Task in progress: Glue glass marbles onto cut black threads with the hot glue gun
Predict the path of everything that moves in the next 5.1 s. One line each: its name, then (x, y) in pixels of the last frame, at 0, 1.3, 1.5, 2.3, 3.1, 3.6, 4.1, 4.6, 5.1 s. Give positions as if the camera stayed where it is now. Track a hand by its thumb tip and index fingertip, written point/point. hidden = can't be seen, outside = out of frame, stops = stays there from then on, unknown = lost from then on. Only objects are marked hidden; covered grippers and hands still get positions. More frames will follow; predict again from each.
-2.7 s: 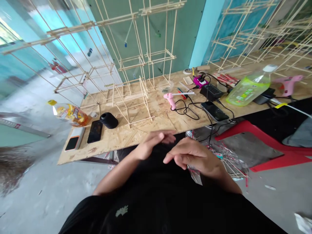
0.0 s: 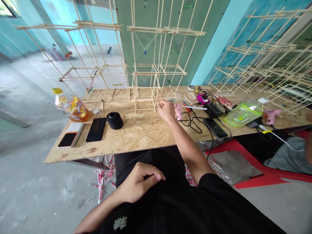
black thread: hidden hidden hidden hidden (149, 150) (154, 137) (153, 133) (156, 128) (158, 127)
left hand: (165, 175)/(167, 184) (159, 158)/(158, 164) (166, 161)/(155, 173) (164, 157)/(149, 169) (146, 144)/(146, 146) (148, 133)/(147, 137) (149, 134)/(148, 135) (151, 136)/(150, 136) (155, 139)/(154, 139)
right hand: (157, 103)/(157, 108) (162, 168)/(152, 147) (161, 165)/(149, 161) (155, 157)/(150, 158) (152, 151)/(151, 153) (157, 141)/(156, 138) (153, 129)/(153, 130) (159, 119)/(160, 120) (162, 115)/(162, 115)

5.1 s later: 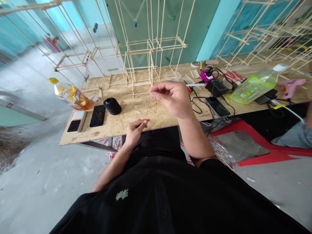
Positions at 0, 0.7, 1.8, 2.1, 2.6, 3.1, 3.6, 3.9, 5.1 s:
black thread: (149, 108) (152, 107) (160, 107) (175, 112) (175, 113) (158, 123) (158, 122) (158, 122) (149, 120)
left hand: (149, 120)/(149, 121) (152, 118)/(157, 117) (157, 122)/(156, 123) (149, 121)/(147, 122) (146, 119)/(143, 121) (148, 122)/(145, 123) (148, 122)/(145, 124) (147, 121)/(142, 124) (148, 120)/(149, 120)
right hand: (148, 94)/(149, 93) (150, 93)/(151, 93) (159, 93)/(159, 92) (171, 98)/(172, 95) (172, 100)/(173, 98) (173, 99)/(174, 98) (174, 99)/(176, 97) (175, 100)/(176, 98) (148, 122)/(152, 125)

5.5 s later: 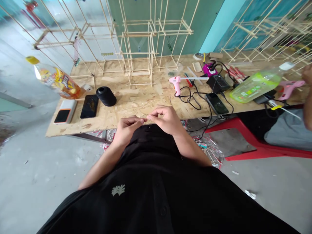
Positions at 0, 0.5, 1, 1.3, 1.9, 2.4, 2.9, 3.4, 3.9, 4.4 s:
left hand: (145, 119)/(145, 122) (147, 119)/(149, 117) (147, 121)/(147, 118) (147, 122)/(146, 121) (145, 123)/(146, 118) (147, 125)/(145, 121) (143, 119)/(141, 120) (134, 108)/(132, 111) (135, 107)/(132, 108) (141, 113)/(139, 114)
right hand: (147, 117)/(148, 120) (147, 120)/(149, 125) (143, 123)/(147, 127) (143, 125)/(147, 128) (144, 125)/(146, 127) (144, 127)/(149, 129) (146, 129)/(147, 129) (146, 134)/(147, 135) (150, 140)/(151, 142) (222, 83)/(214, 88)

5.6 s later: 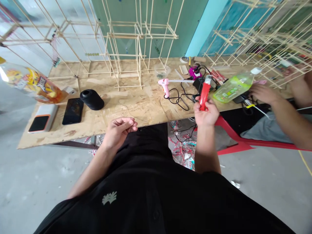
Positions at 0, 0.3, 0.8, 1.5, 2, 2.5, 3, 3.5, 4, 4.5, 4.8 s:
red utility knife: (205, 93) (189, 112) (149, 119) (153, 118) (167, 118) (162, 123) (157, 124) (158, 124) (158, 124) stops
right hand: (208, 102)/(204, 99) (184, 123)/(183, 116) (151, 129)/(148, 126) (156, 125)/(154, 119) (169, 121)/(165, 116) (164, 128)/(161, 120) (159, 129)/(156, 121) (160, 129)/(159, 121) stops

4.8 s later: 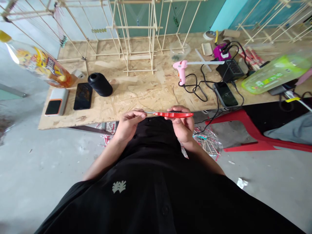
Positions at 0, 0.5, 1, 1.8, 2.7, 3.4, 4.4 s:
red utility knife: (173, 114) (173, 115) (173, 114) (174, 114) (177, 112) (190, 104) (216, 102)
black thread: (147, 109) (146, 109) (146, 108) (146, 107) (145, 107) (136, 101) (176, 85)
left hand: (147, 116)/(144, 116) (146, 116)/(143, 118) (149, 118)/(144, 118) (148, 116)/(144, 118) (146, 116)/(142, 118) (111, 103)/(106, 105) (176, 68)/(176, 62)
right hand: (175, 119)/(173, 110) (175, 120)/(176, 111) (177, 118)/(177, 110) (177, 118)/(177, 110) (182, 115)/(182, 108) (198, 106)/(196, 103) (225, 106)/(223, 101)

